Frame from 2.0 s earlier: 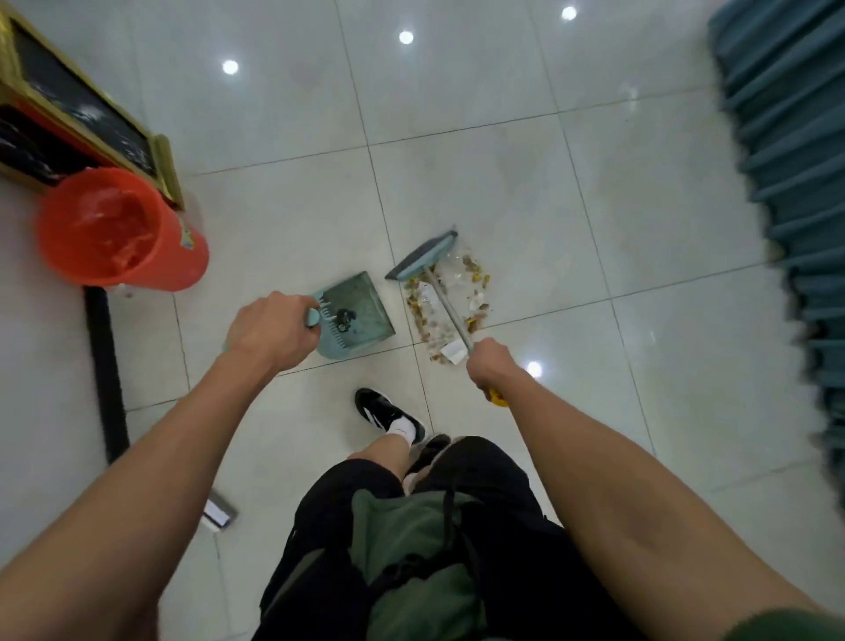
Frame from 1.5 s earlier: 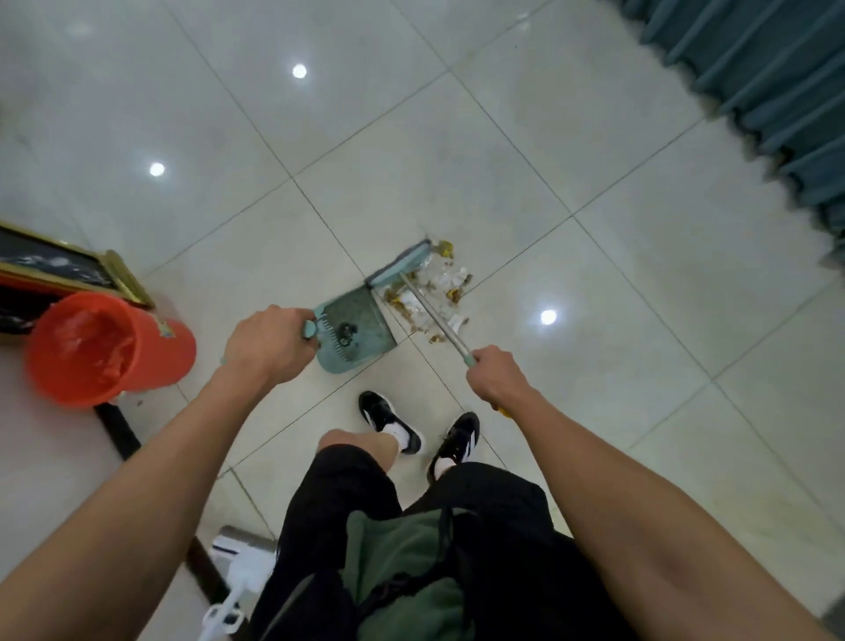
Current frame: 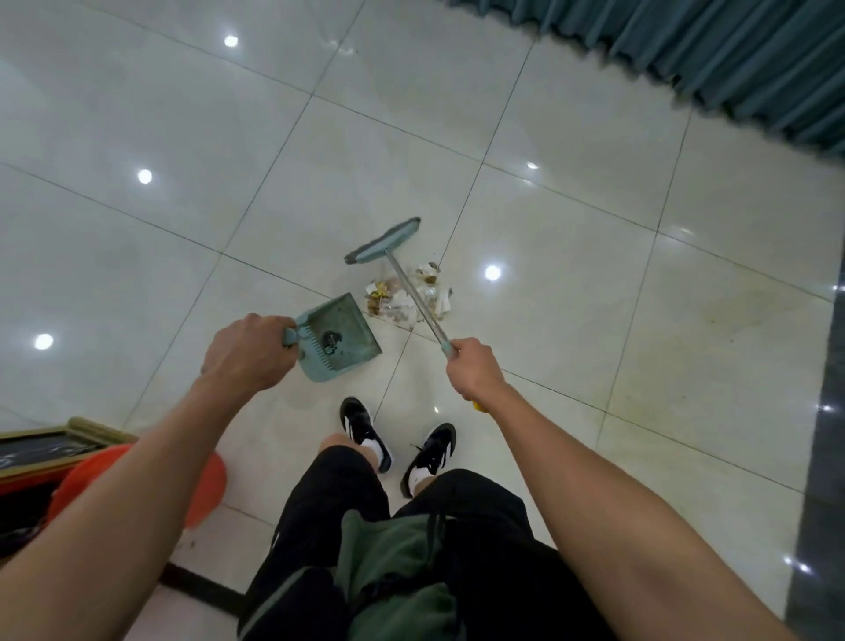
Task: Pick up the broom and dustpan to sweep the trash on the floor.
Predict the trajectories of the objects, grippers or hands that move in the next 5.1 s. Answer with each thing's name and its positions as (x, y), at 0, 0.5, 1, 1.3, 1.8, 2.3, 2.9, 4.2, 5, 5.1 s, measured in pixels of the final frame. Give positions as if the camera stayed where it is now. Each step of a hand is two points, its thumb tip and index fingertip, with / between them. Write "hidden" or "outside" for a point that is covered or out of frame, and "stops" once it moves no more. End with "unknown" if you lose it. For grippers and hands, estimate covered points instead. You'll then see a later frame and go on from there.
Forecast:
teal broom with metal handle: (391, 258) (406, 241) (426, 261) (402, 268) (321, 289) (311, 290) (286, 249) (424, 324) (265, 354) (244, 364)
teal long-handled dustpan: (335, 338) (301, 315) (298, 280) (296, 282) (285, 295) (274, 314) (220, 320) (259, 374) (195, 378) (190, 382)
pile of paper, plastic and food scraps: (408, 297) (408, 297) (408, 297) (395, 294) (333, 317) (328, 322) (293, 337) (308, 361) (285, 357) (281, 361)
left hand: (291, 339)/(293, 343) (258, 311)/(261, 316) (255, 270)/(255, 277) (256, 274)/(254, 279) (256, 289)/(252, 293) (227, 303)/(232, 308) (165, 313)/(166, 322) (205, 361)/(196, 363) (147, 371)/(149, 379) (141, 377)/(146, 382)
right hand: (452, 350)/(446, 353) (454, 367)/(448, 360) (445, 348)/(449, 340) (424, 357)/(427, 352) (364, 389)/(363, 386) (384, 400)/(383, 386) (370, 332)/(362, 312) (460, 438)/(466, 419) (310, 450)/(314, 443) (297, 457)/(298, 455)

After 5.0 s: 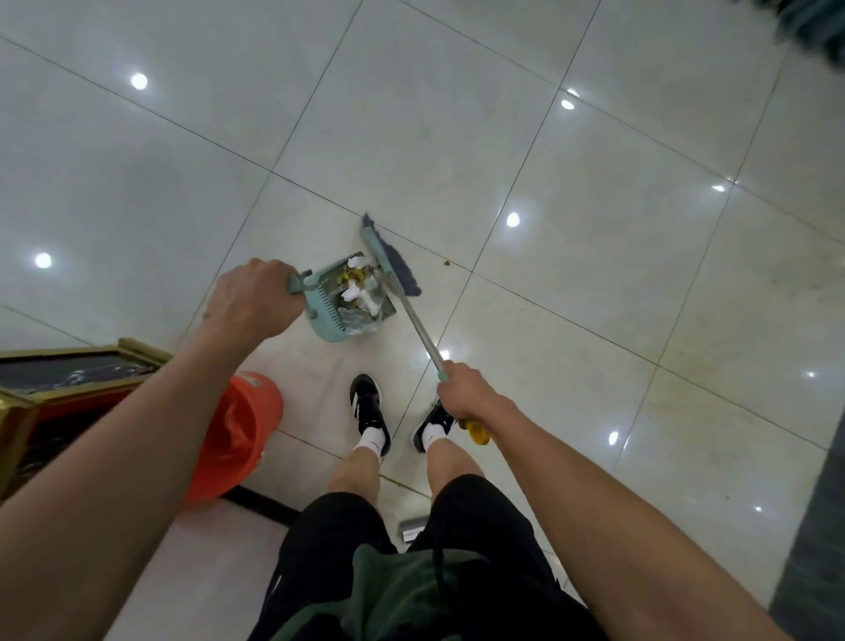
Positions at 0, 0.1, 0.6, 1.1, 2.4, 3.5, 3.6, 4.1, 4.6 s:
teal broom with metal handle: (393, 280) (375, 289) (363, 274) (355, 246) (299, 309) (289, 243) (284, 246) (364, 279) (385, 280)
teal long-handled dustpan: (345, 299) (338, 303) (296, 332) (271, 320) (265, 342) (251, 335) (251, 335) (356, 358) (397, 375)
pile of paper, plastic and food scraps: (358, 289) (349, 295) (306, 316) (277, 311) (267, 335) (243, 328) (241, 329) (362, 354) (412, 371)
left hand: (298, 288)/(296, 297) (291, 294)/(290, 300) (241, 329)/(245, 331) (195, 315)/(193, 326) (213, 358)/(211, 366) (181, 377)/(181, 397) (189, 380)/(191, 405) (336, 436)/(336, 439) (381, 454)/(386, 466)
right hand: (446, 382)/(443, 376) (438, 390)/(432, 388) (463, 387)/(452, 377) (446, 343)/(438, 328) (433, 407)/(420, 389) (374, 298)/(371, 304) (373, 297)/(372, 305) (477, 313)/(475, 319) (525, 308)/(528, 321)

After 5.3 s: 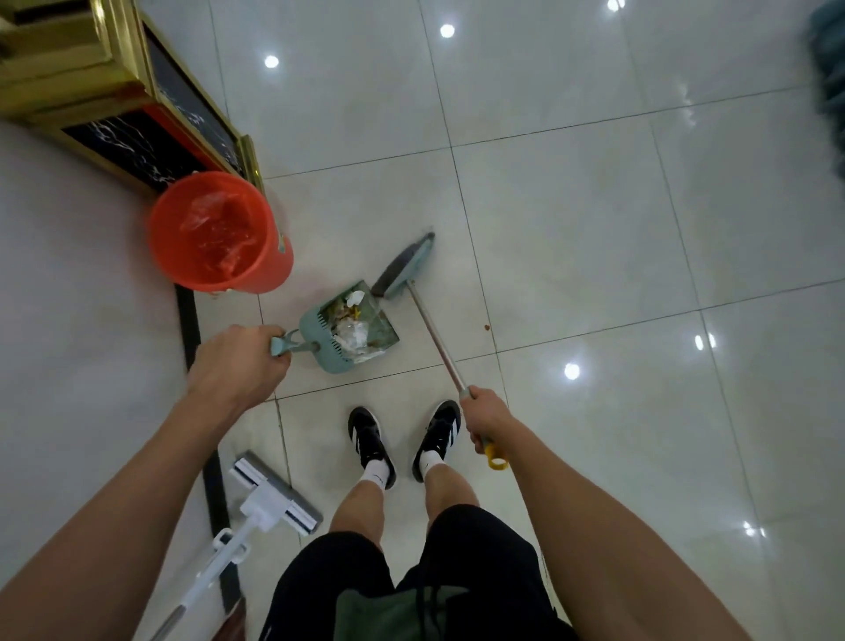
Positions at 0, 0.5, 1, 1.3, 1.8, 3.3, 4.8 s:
teal broom with metal handle: (408, 280) (449, 300) (525, 355) (473, 344) (440, 303) (384, 303) (404, 329)
teal long-handled dustpan: (349, 329) (360, 353) (370, 366) (365, 361) (349, 355) (310, 357) (272, 392)
pile of paper, plastic and food scraps: (350, 326) (362, 348) (371, 362) (367, 357) (351, 350) (309, 347) (267, 382)
left hand: (282, 350)/(281, 358) (308, 348)/(303, 355) (319, 354)/(314, 359) (305, 353)/(293, 363) (298, 349)/(293, 357) (262, 364)/(256, 366) (218, 397)/(214, 405)
right hand: (469, 395)/(460, 405) (516, 467)/(514, 462) (525, 483)/(530, 469) (463, 463)/(466, 459) (463, 440)/(462, 435) (481, 438)/(479, 425) (462, 448)/(466, 432)

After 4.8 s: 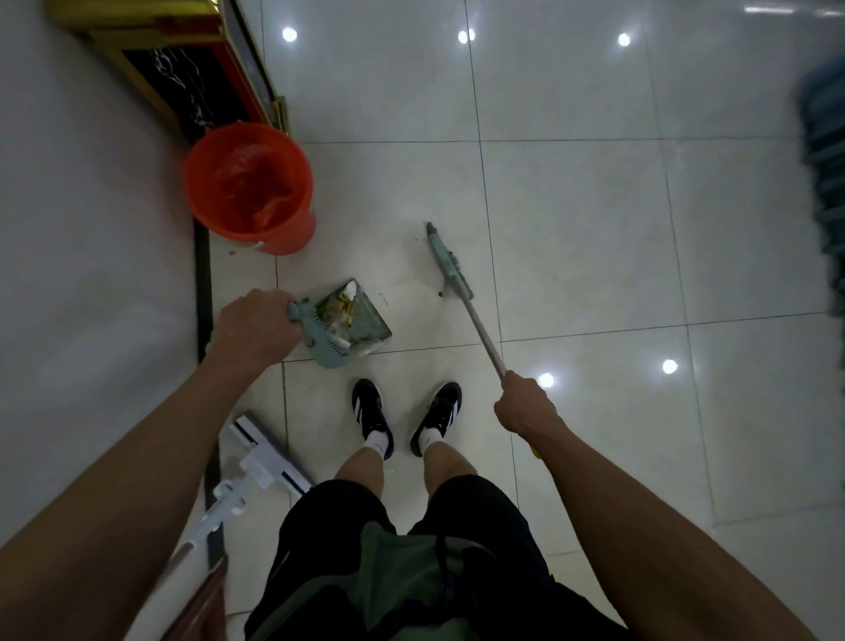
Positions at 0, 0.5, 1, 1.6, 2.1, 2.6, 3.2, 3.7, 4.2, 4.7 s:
teal broom with metal handle: (459, 288) (378, 285) (421, 269) (461, 223) (458, 268) (446, 297) (434, 266) (534, 256) (504, 217) (501, 223)
teal long-handled dustpan: (345, 324) (341, 322) (333, 331) (440, 319) (489, 377) (520, 424) (539, 331) (601, 304) (579, 303) (566, 286)
pile of paper, plastic and food scraps: (341, 315) (336, 313) (326, 323) (432, 314) (481, 375) (511, 427) (534, 335) (597, 309) (575, 307) (562, 290)
left hand: (295, 322)/(290, 329) (303, 321)/(296, 323) (288, 332)/(285, 336) (384, 346)/(387, 357) (460, 431)/(465, 437) (528, 485)/(535, 488) (571, 376)/(577, 382) (629, 341)/(626, 346) (609, 333)/(600, 339) (586, 322)/(579, 326)
right hand: (505, 401)/(507, 389) (470, 404)/(462, 409) (511, 395)/(505, 391) (578, 308)/(571, 307) (582, 287)/(572, 283) (578, 252)/(569, 251) (535, 198)/(515, 202) (630, 175)/(609, 185) (614, 146)/(598, 157) (606, 161)/(589, 172)

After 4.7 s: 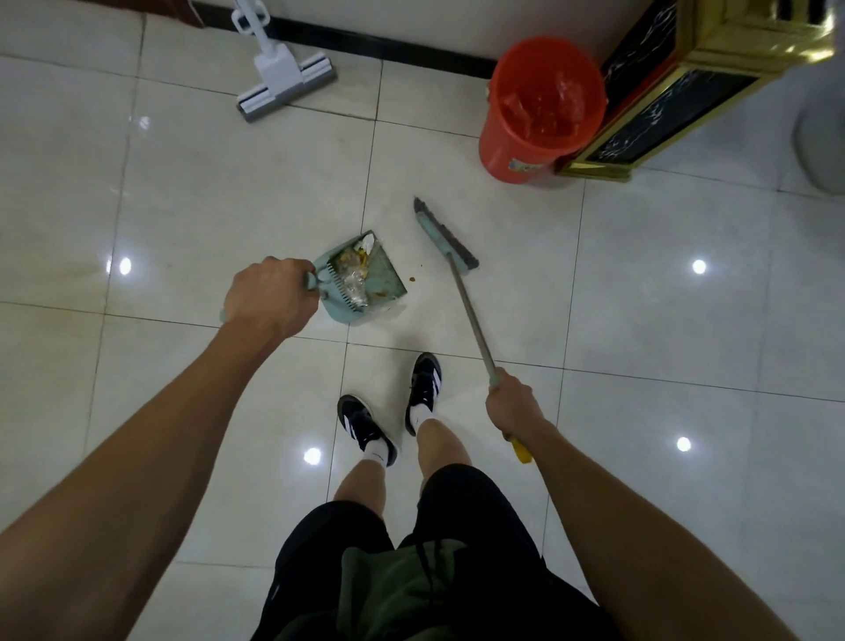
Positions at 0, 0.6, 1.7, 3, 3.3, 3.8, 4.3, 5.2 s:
teal broom with metal handle: (450, 256) (410, 265) (372, 271) (368, 273) (404, 289) (519, 302) (630, 251) (679, 214)
teal long-handled dustpan: (358, 279) (367, 272) (341, 288) (316, 340) (320, 355) (399, 288) (659, 101) outside
pile of paper, plastic and food scraps: (354, 271) (365, 267) (336, 285) (304, 340) (305, 357) (394, 291) (708, 81) outside
left hand: (308, 280)/(308, 282) (327, 287)/(327, 287) (304, 298)/(301, 300) (284, 366)/(284, 361) (284, 372)/(284, 379) (320, 291)/(326, 304) (510, 100)/(508, 117) (639, 71)/(649, 71)
right hand: (499, 388)/(493, 378) (478, 390)/(467, 378) (462, 413)/(457, 397) (452, 403)/(442, 399) (467, 411)/(457, 408) (543, 387)/(533, 382) (656, 317)/(632, 310) (693, 312)/(671, 318)

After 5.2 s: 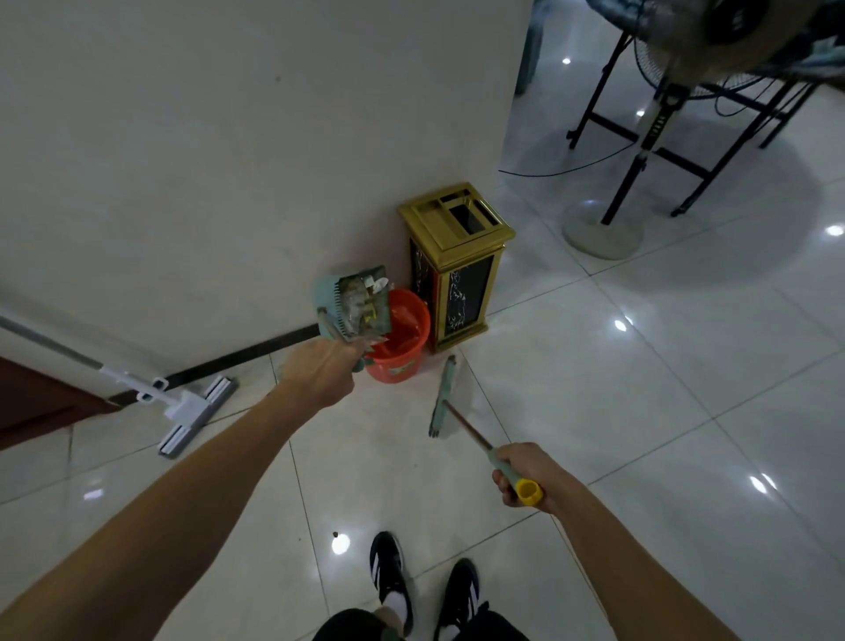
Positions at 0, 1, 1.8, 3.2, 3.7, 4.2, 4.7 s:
teal broom with metal handle: (445, 402) (436, 417) (441, 417) (444, 426) (409, 441) (288, 529) (179, 624)
teal long-handled dustpan: (354, 307) (348, 302) (372, 316) (392, 340) (312, 379) (178, 577) outside
pile of paper, plastic and food scraps: (363, 303) (358, 316) (387, 347) hidden (389, 349) stops
left hand: (343, 366)/(354, 357) (353, 386)/(362, 376) (373, 404)/(373, 395) (389, 434)/(392, 419) (278, 471)/(283, 452) outside outside
right hand: (498, 461)/(492, 471) (495, 474)/(486, 483) (495, 480)/(486, 489) (489, 488)/(485, 499) (461, 529)/(464, 517) (377, 596)/(369, 588) outside

